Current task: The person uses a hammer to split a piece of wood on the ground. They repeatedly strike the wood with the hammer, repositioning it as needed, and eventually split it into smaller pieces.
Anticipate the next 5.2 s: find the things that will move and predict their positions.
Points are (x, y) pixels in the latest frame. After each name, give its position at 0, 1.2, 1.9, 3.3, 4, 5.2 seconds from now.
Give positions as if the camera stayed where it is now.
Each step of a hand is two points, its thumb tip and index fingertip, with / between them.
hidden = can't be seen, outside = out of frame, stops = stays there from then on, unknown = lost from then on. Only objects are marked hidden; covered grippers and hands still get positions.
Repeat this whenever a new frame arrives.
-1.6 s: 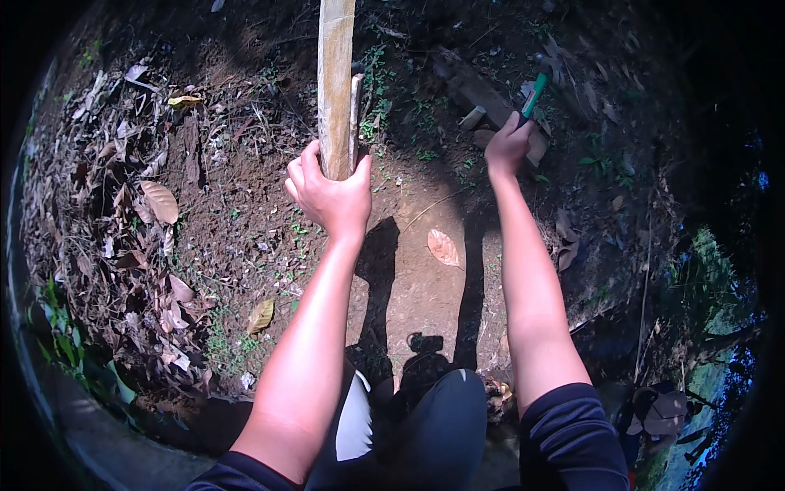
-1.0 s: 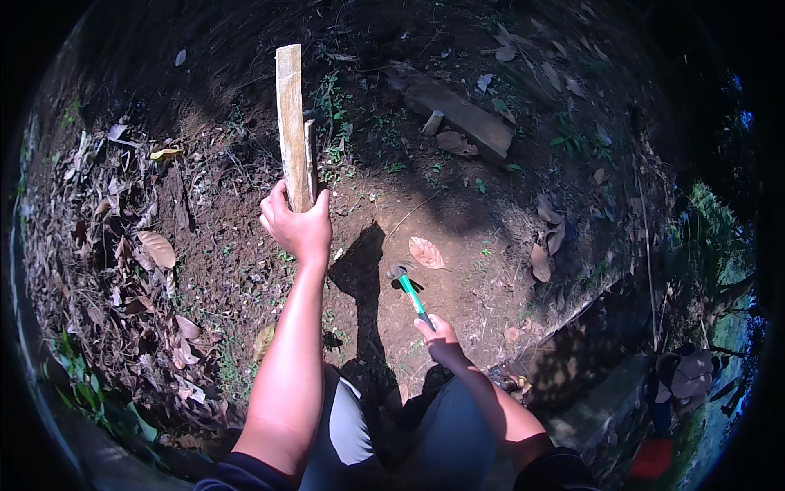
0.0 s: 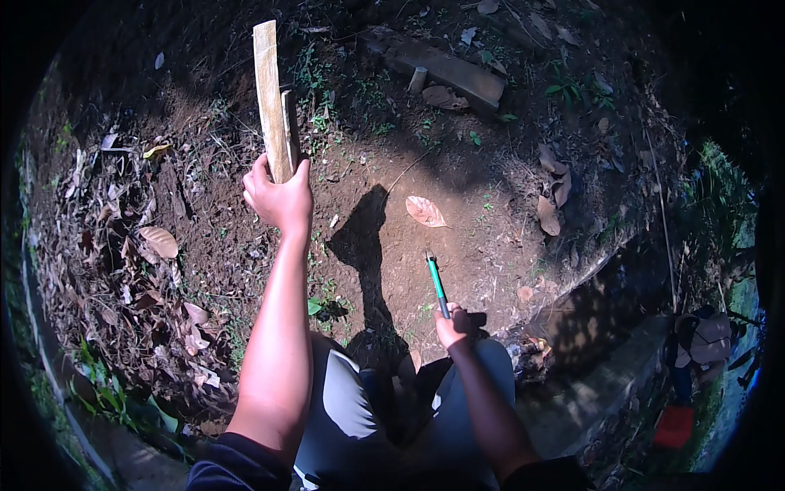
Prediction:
pale wooden slat joined to a dark stick: (273, 106) (295, 99) (285, 106) (286, 107) (298, 106) (419, 208)
green-handled claw hammer: (439, 288) (445, 267) (450, 268) (448, 264) (451, 260) (487, 251)
left hand: (302, 161)/(268, 155) (318, 162)/(282, 152) (311, 164)/(277, 156) (305, 167)/(273, 158) (312, 163)/(279, 152) (383, 226)/(389, 199)
right hand: (439, 312)/(445, 313) (453, 289)/(462, 284) (456, 288)/(460, 290) (447, 280)/(452, 282) (440, 279)/(451, 279) (476, 262)/(475, 262)

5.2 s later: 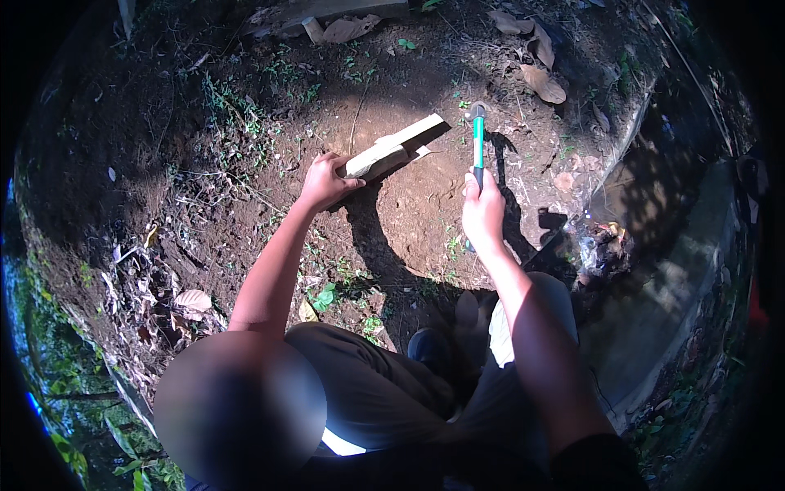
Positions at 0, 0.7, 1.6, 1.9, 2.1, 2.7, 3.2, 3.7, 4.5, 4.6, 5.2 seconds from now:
pale wooden slat joined to a dark stick: (390, 147) (401, 158) (382, 171) (378, 173) (382, 172) (390, 168) (384, 171) (382, 172) (387, 170) (391, 168) (412, 166)
green-handled claw hammer: (478, 157) (417, 170) (431, 184) (419, 175) (414, 193) (448, 177) (426, 183) (443, 173) (439, 183) (482, 187) (482, 217)
left hand: (363, 185)/(355, 155) (371, 191)/(367, 160) (328, 202)/(315, 195) (327, 202)/(312, 200) (330, 201)/(316, 198) (333, 198)/(320, 197) (334, 200)/(323, 196) (334, 199)/(323, 195) (333, 200)/(320, 182) (340, 194)/(327, 171) (358, 191)/(359, 164)
right hand: (471, 175)/(472, 175) (431, 200)/(432, 182) (421, 211)/(429, 207) (420, 206)/(428, 203) (421, 212)/(431, 210) (436, 209)/(446, 209) (432, 208)/(440, 204) (431, 205)/(440, 205) (443, 214)/(451, 214) (472, 218)/(476, 220) (469, 227)/(466, 231)

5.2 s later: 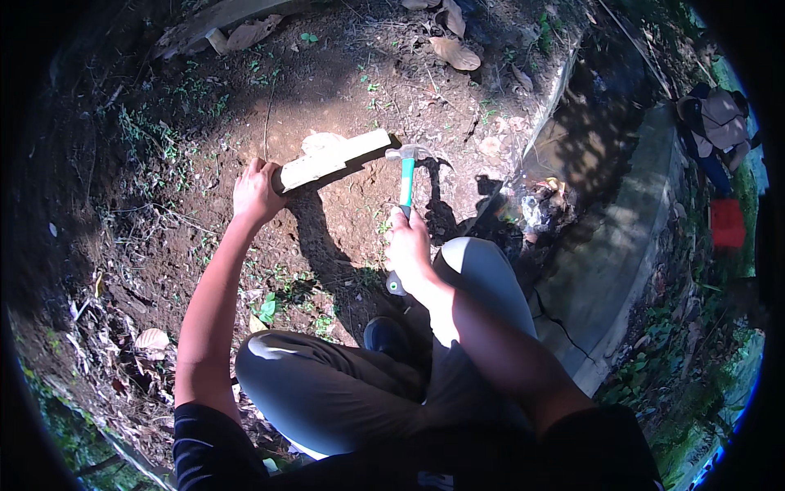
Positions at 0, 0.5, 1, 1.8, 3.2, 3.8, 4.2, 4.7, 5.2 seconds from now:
pale wooden slat joined to a dark stick: (329, 160) (286, 153) (222, 251) (187, 320) (429, 383) (306, 386) (281, 300) (472, 190) (523, 309)
green-handled claw hammer: (406, 196) (407, 201) (474, 291) (579, 483) outside outside outside outside outside
left hand: (279, 195)/(276, 168) (229, 183)/(225, 159) (182, 313)/(175, 293) (138, 410)/(121, 361) outside/(233, 397) (211, 457)/(182, 383) (184, 361)/(170, 321) (362, 236)/(345, 163) (441, 384)/(404, 307)
right hand: (394, 209)/(392, 213) (389, 209)/(386, 215) (463, 313)/(462, 325) outside outside outside outside outside outside

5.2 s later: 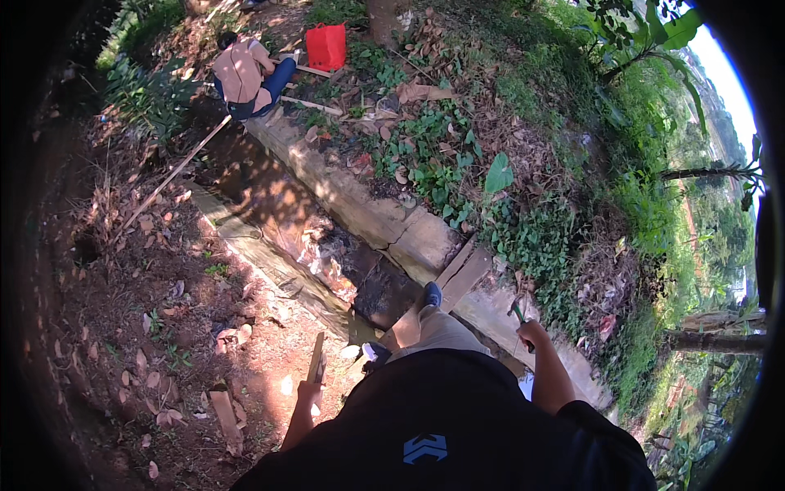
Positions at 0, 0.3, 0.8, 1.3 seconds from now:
pale wooden slat joined to a dark stick: (316, 361) (340, 338) (345, 273) (384, 211)
green-handled claw hammer: (521, 318) (531, 286) (533, 324) (542, 311)
left hand: (325, 383)/(313, 386) (345, 364)/(330, 363) (349, 306)/(331, 303) (371, 224)/(361, 222)
right hand: (517, 335)/(521, 342) (525, 303)/(530, 309) (528, 331)/(530, 340) (529, 318)/(524, 321)

